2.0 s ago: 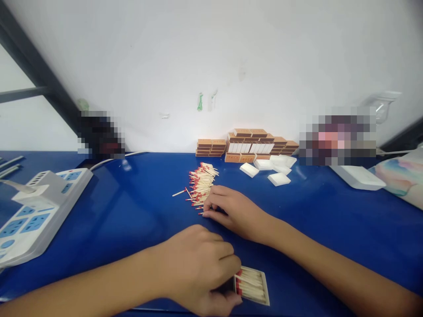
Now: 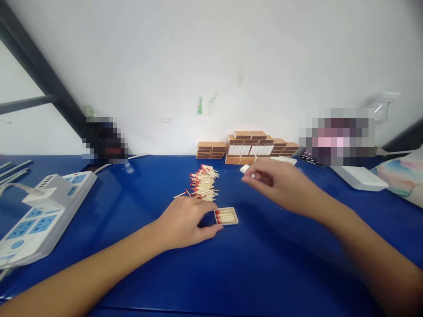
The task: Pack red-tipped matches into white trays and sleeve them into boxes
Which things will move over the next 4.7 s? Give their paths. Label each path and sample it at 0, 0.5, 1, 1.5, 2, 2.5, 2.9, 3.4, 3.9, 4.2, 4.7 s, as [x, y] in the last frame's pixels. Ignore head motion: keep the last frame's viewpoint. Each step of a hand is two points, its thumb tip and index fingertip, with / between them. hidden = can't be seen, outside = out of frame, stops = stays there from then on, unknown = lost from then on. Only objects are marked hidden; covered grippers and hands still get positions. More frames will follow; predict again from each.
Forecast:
white matchbox tray: [227, 216] [233, 223] [226, 205] [221, 192] [217, 187] [217, 188] hidden hidden hidden hidden hidden
brown matchbox sleeve: [278, 140] [278, 140] [280, 139] [240, 177] [234, 183] [229, 184] [225, 199] [218, 138] stops
white matchbox tray: [282, 170] [282, 170] [282, 170] [282, 170] [282, 170] [282, 170] [282, 170] [282, 170] [283, 165] [280, 163] [223, 221]
left hand: [219, 226]/[218, 211] [227, 236]/[226, 222] [218, 216]/[217, 200] [214, 202]/[211, 187] [210, 196]/[209, 180] [215, 201]/[211, 182] [224, 215]/[221, 192] [214, 140]/[211, 137] [216, 162]/[214, 156] [201, 182]/[202, 178] [229, 241]/[217, 211]
right hand: [246, 178]/[250, 183] [285, 136]/[289, 145] [281, 135]/[291, 145] [242, 173]/[252, 189] [239, 181]/[254, 196] [236, 179]/[230, 174] [227, 200]/[226, 176] [248, 168]/[235, 179] [284, 156]/[284, 160] [284, 164]/[287, 166] [237, 227]/[241, 233]

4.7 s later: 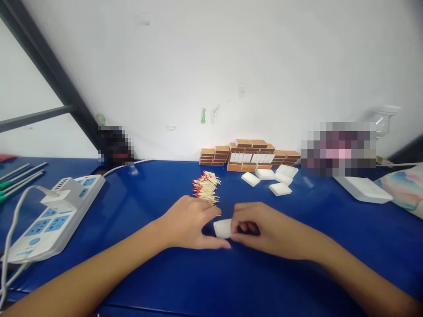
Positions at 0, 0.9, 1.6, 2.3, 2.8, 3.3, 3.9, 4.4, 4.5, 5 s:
white matchbox tray: [223, 228] [239, 267] [225, 233] [224, 215] [225, 216] [226, 216] [227, 215] [228, 220] [227, 221] [222, 220]
small bunch of red-tipped matches: hidden [203, 213] [233, 200] [236, 196] [227, 215] [224, 217] [227, 216] [227, 221] [226, 223] hidden
left hand: [228, 249]/[218, 219] [240, 286]/[220, 258] [218, 241]/[215, 227] [219, 223]/[215, 210] [219, 223]/[216, 213] [219, 225]/[216, 214] [220, 225]/[216, 213] [220, 228]/[217, 216] [222, 229]/[218, 217] [222, 229]/[218, 219]
right hand: [236, 236]/[239, 241] [208, 213]/[212, 214] [237, 205]/[240, 200] [246, 196]/[249, 202] [236, 211]/[237, 217] [237, 216]/[238, 222] [240, 209]/[234, 213] [232, 216]/[231, 220] [230, 218]/[231, 224] [226, 224]/[227, 230]

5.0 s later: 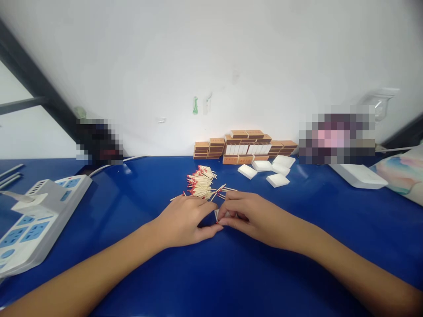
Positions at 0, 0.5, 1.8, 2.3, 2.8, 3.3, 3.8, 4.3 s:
white matchbox tray: [219, 216] [218, 216] [229, 220] [227, 215] [225, 212] [223, 213] [223, 215] [225, 217]
small bunch of red-tipped matches: hidden hidden [229, 226] [228, 220] [225, 217] hidden hidden hidden
small bunch of red-tipped matches: [229, 189] [229, 189] [229, 189] [228, 197] [229, 197] [222, 212] [222, 216] [224, 217]
right hand: [223, 220]/[224, 227] [222, 221]/[228, 227] [228, 196]/[233, 189] [228, 195]/[234, 199] [232, 196]/[236, 201] [232, 206]/[228, 216] [228, 211]/[228, 217] [232, 208]/[235, 211]

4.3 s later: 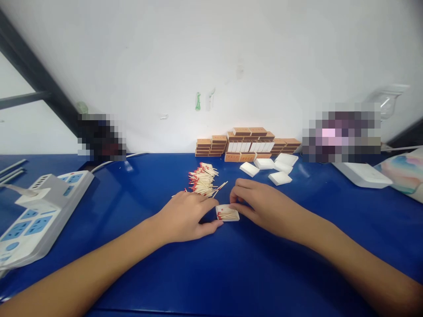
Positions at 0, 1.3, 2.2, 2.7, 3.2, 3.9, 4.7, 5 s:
white matchbox tray: [227, 213] [227, 212] [227, 210] [224, 208] [241, 243] [243, 243] [237, 234] [233, 224]
red-tipped match: [222, 186] [222, 186] [226, 189] [222, 205] hidden hidden hidden hidden
left hand: [219, 221]/[215, 210] [219, 222]/[215, 211] [220, 220]/[216, 206] [218, 216]/[213, 207] [229, 253]/[225, 239] [231, 254]/[227, 238] [228, 246]/[223, 231] [224, 235]/[218, 222]
right hand: [234, 204]/[237, 208] [233, 205]/[234, 211] [229, 185]/[233, 191] [227, 200]/[227, 207] [221, 199]/[223, 201] [219, 188]/[221, 191] [208, 189]/[212, 190] [215, 186]/[216, 188]

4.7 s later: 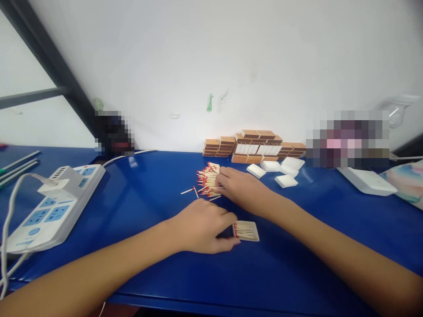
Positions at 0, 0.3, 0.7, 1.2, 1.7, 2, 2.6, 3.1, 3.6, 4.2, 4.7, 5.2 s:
white matchbox tray: [246, 231] [241, 221] [232, 201] stops
small bunch of red-tipped matches: [214, 180] [218, 179] [237, 188] [234, 202] [235, 201] [233, 201] hidden hidden hidden hidden hidden hidden
left hand: [237, 241]/[231, 228] [233, 231]/[227, 219] [226, 209]/[222, 199] [228, 210]/[222, 200] [228, 211]/[222, 200] [227, 211]/[223, 199] [228, 212]/[223, 204] [228, 212]/[222, 202] [229, 213]/[222, 206] [229, 211]/[226, 199] stops
right hand: [217, 187]/[220, 189] [224, 185]/[225, 187] [245, 188]/[249, 192] [245, 199]/[244, 197] [248, 200]/[252, 207] [253, 190]/[248, 195] [241, 202]/[238, 207] [241, 202]/[239, 203] [237, 202]/[238, 208] [244, 197]/[231, 189] [244, 200]/[236, 199] [239, 205]/[237, 206]

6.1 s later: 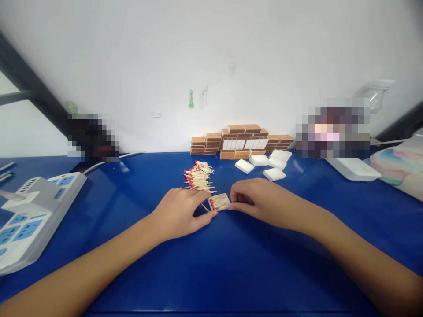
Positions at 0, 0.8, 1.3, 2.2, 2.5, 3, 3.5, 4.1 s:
white matchbox tray: [220, 203] [222, 204] [223, 205] [218, 198] [212, 182] [216, 191] [222, 202] [220, 206]
red-tipped match: [205, 208] [205, 208] [205, 208] [205, 208] [208, 210] [220, 194] hidden hidden
left hand: [214, 211]/[211, 198] [214, 213]/[212, 202] [213, 214]/[209, 206] [214, 207]/[210, 197] [205, 191]/[201, 185] [208, 199]/[205, 189] [215, 210]/[214, 198] [216, 214]/[214, 204]
right hand: [231, 204]/[240, 207] [232, 201]/[237, 205] [224, 210]/[221, 207] [226, 196]/[222, 199] [210, 216]/[216, 212] [229, 191]/[230, 196] [230, 190]/[231, 194] [232, 188]/[233, 192]

